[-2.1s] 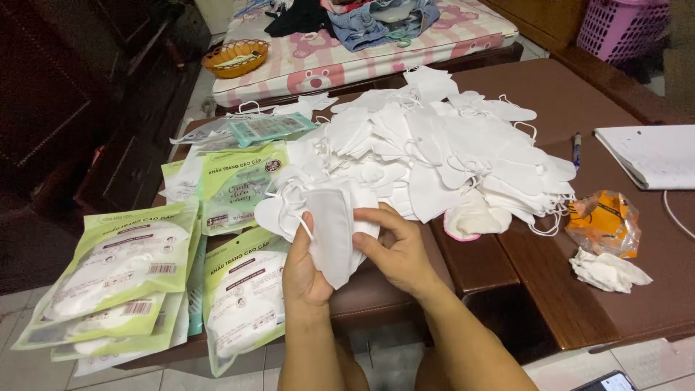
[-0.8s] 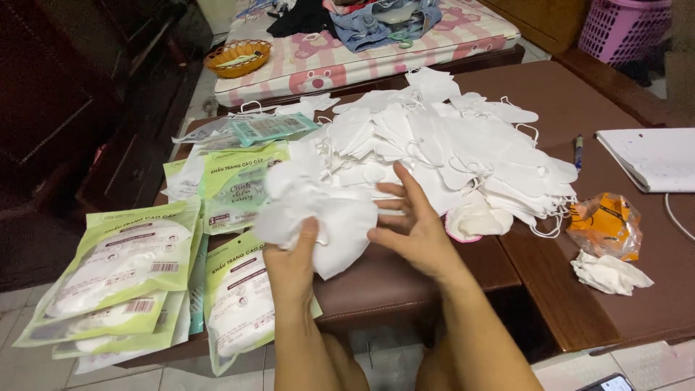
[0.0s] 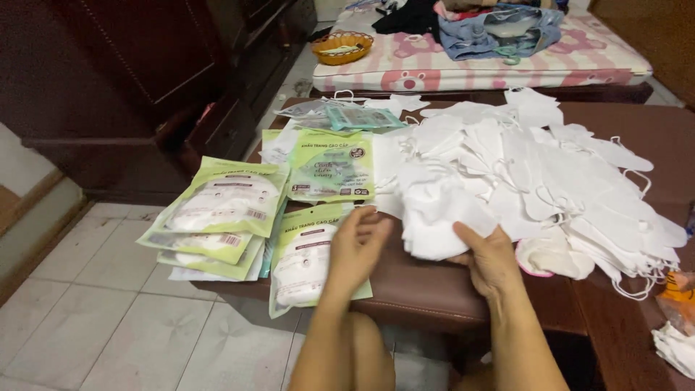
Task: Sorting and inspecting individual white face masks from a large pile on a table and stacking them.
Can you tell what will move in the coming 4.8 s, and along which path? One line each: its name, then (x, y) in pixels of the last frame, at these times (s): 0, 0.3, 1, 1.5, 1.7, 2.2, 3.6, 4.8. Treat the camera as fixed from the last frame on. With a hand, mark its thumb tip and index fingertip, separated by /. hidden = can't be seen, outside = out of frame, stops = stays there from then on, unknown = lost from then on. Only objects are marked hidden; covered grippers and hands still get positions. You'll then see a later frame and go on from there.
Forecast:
stack of folded white masks: (443, 213) (469, 207) (542, 202) (520, 204) (506, 210) (443, 245) (413, 198) (402, 225)
light green mask pouch: (331, 165) (333, 165) (405, 192) (391, 216) (387, 213) (388, 202) (410, 195) (406, 232)
left hand: (388, 222)/(376, 209) (319, 206)/(326, 179) (356, 176)/(361, 171) (430, 243)/(416, 228) (419, 235)/(416, 230) (406, 216)/(403, 216) (455, 249)/(458, 236) (415, 269)/(434, 255)
right hand: (456, 224)/(464, 210) (478, 221)/(489, 209) (545, 219)/(553, 208) (531, 219)/(545, 208) (519, 219)/(529, 204) (463, 247)/(466, 234) (438, 232)/(441, 228) (450, 236)/(435, 223)

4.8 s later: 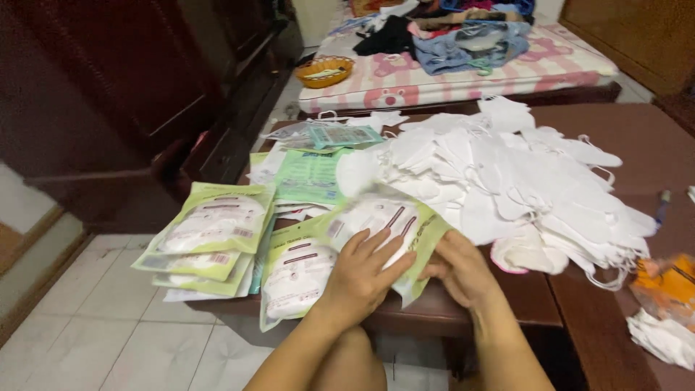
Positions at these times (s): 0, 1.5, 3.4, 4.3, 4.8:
stack of folded white masks: (382, 230) (324, 255) hidden hidden hidden
light green mask pouch: (389, 237) (320, 256) (302, 246) stops
cream cloth with pink trim: (528, 253) (528, 253) (528, 253) (528, 253) (609, 243)
bundle of white masks with ear loops: hidden hidden (388, 197) (464, 221) (427, 221)
left hand: (395, 269)/(412, 255) (272, 310)/(269, 305) (395, 209)/(368, 194) (460, 225)/(457, 221) (422, 219)/(417, 225)
right hand: (429, 237)/(415, 226) (329, 239)/(334, 233) (549, 377)/(548, 363) (545, 295)/(557, 272) (655, 244)/(659, 219)

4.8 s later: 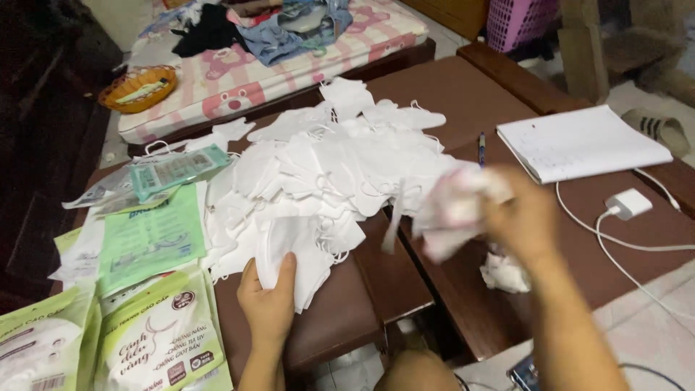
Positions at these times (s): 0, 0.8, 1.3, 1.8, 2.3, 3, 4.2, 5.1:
cream cloth with pink trim: (456, 209) (534, 209) stops
bundle of white masks with ear loops: (295, 255) (309, 267) (293, 272) (286, 279) (278, 287) (297, 283) (297, 285) (256, 318)
small stack of flat white masks: hidden hidden hidden hidden hidden hidden (341, 236) (304, 260)
left hand: (288, 257)/(286, 264) (300, 265)/(298, 262) (290, 269)/(290, 265) (288, 274)/(292, 267) (285, 279)/(291, 278) (297, 273)/(300, 260) (272, 246)/(300, 250) (247, 253)/(253, 246)
right hand: (487, 199)/(483, 174) (420, 237)/(428, 201) (443, 213)/(420, 176) (437, 236)/(449, 214) (438, 244)/(466, 234) (420, 242)/(428, 214) (358, 202)/(363, 189) (330, 231)/(329, 221)

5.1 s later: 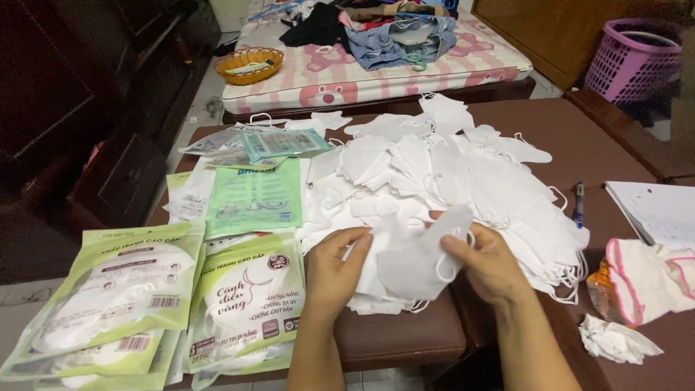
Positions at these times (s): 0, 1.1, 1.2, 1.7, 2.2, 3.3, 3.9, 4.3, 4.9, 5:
small stack of flat white masks: (413, 258) (345, 225) (328, 223) (336, 225) (343, 225) (337, 228) (340, 228) (339, 228) (354, 226) (355, 226)
left hand: (365, 235)/(370, 230) (315, 242)/(304, 216) (296, 243)/(293, 223) (304, 242)/(309, 226) (309, 243)/(314, 226) (309, 241)/(303, 227) (312, 241)/(318, 227) (310, 239)/(312, 224) (317, 234)/(315, 222) (318, 235)/(316, 222)
right hand: (442, 238)/(440, 227) (424, 240)/(425, 234) (402, 257)/(405, 245) (412, 254)/(408, 251) (411, 257)/(411, 252) (390, 271)/(391, 247) (399, 271)/(398, 251) (408, 262)/(408, 246) (400, 276)/(404, 255) (399, 276)/(403, 256)

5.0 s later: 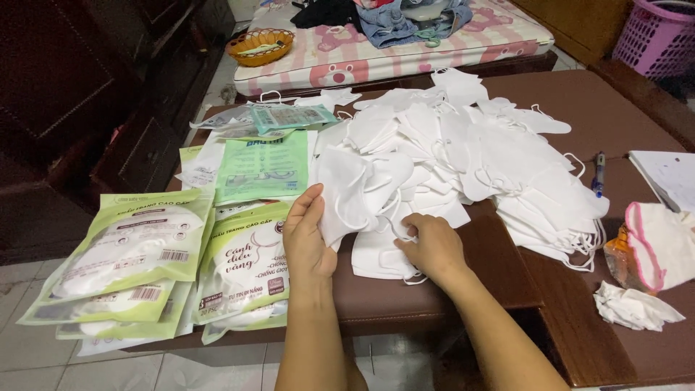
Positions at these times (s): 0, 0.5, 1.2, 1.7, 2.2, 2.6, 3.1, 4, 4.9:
small stack of flat white masks: (356, 191) (357, 192) (343, 188) (336, 199) (354, 214) (350, 206) (347, 200) (358, 210) (340, 202)
single white face mask: hidden (401, 219) (372, 225) (363, 223) hidden hidden hidden hidden hidden
left hand: (320, 199)/(318, 187) (320, 199)/(320, 188) (327, 195)/(321, 181) (336, 203)/(333, 190) (332, 207)/(317, 192) (312, 202)/(300, 189) (319, 209)/(326, 196) (334, 204)/(331, 195) (319, 204)/(322, 192)
right hand: (401, 243)/(406, 224) (421, 210)/(420, 200) (373, 264)/(383, 276) (375, 249)/(376, 274) (379, 321)/(375, 327) (404, 246)/(411, 223) (431, 213)/(436, 207) (415, 222)/(417, 208) (451, 201)/(453, 196)

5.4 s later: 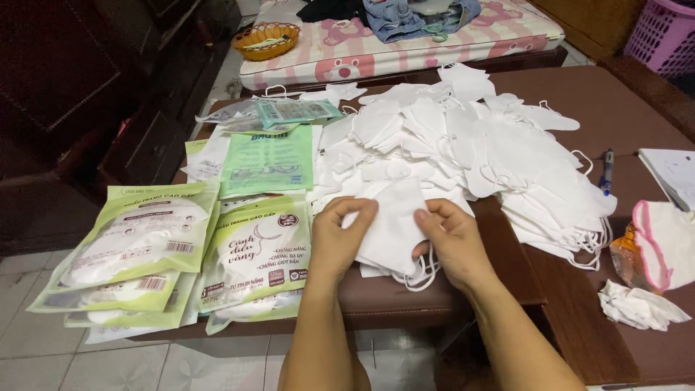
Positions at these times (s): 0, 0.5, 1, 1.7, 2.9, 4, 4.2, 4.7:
small stack of flat white masks: (389, 230) (361, 206) (361, 205) (361, 204) (392, 227) (374, 204) (385, 216) (392, 213)
left hand: (371, 205)/(370, 204) (335, 199)/(334, 193) (338, 197)/(336, 193) (337, 197)/(337, 192) (368, 210)/(364, 194) (363, 201)/(361, 188) (392, 202)/(380, 196) (365, 213)/(360, 183)
right hand: (420, 213)/(415, 210) (411, 236)/(418, 214) (414, 237)/(417, 219) (414, 240)/(417, 225) (437, 207)/(434, 193) (444, 207)/(443, 196) (405, 225)/(402, 214) (454, 206)/(453, 198)

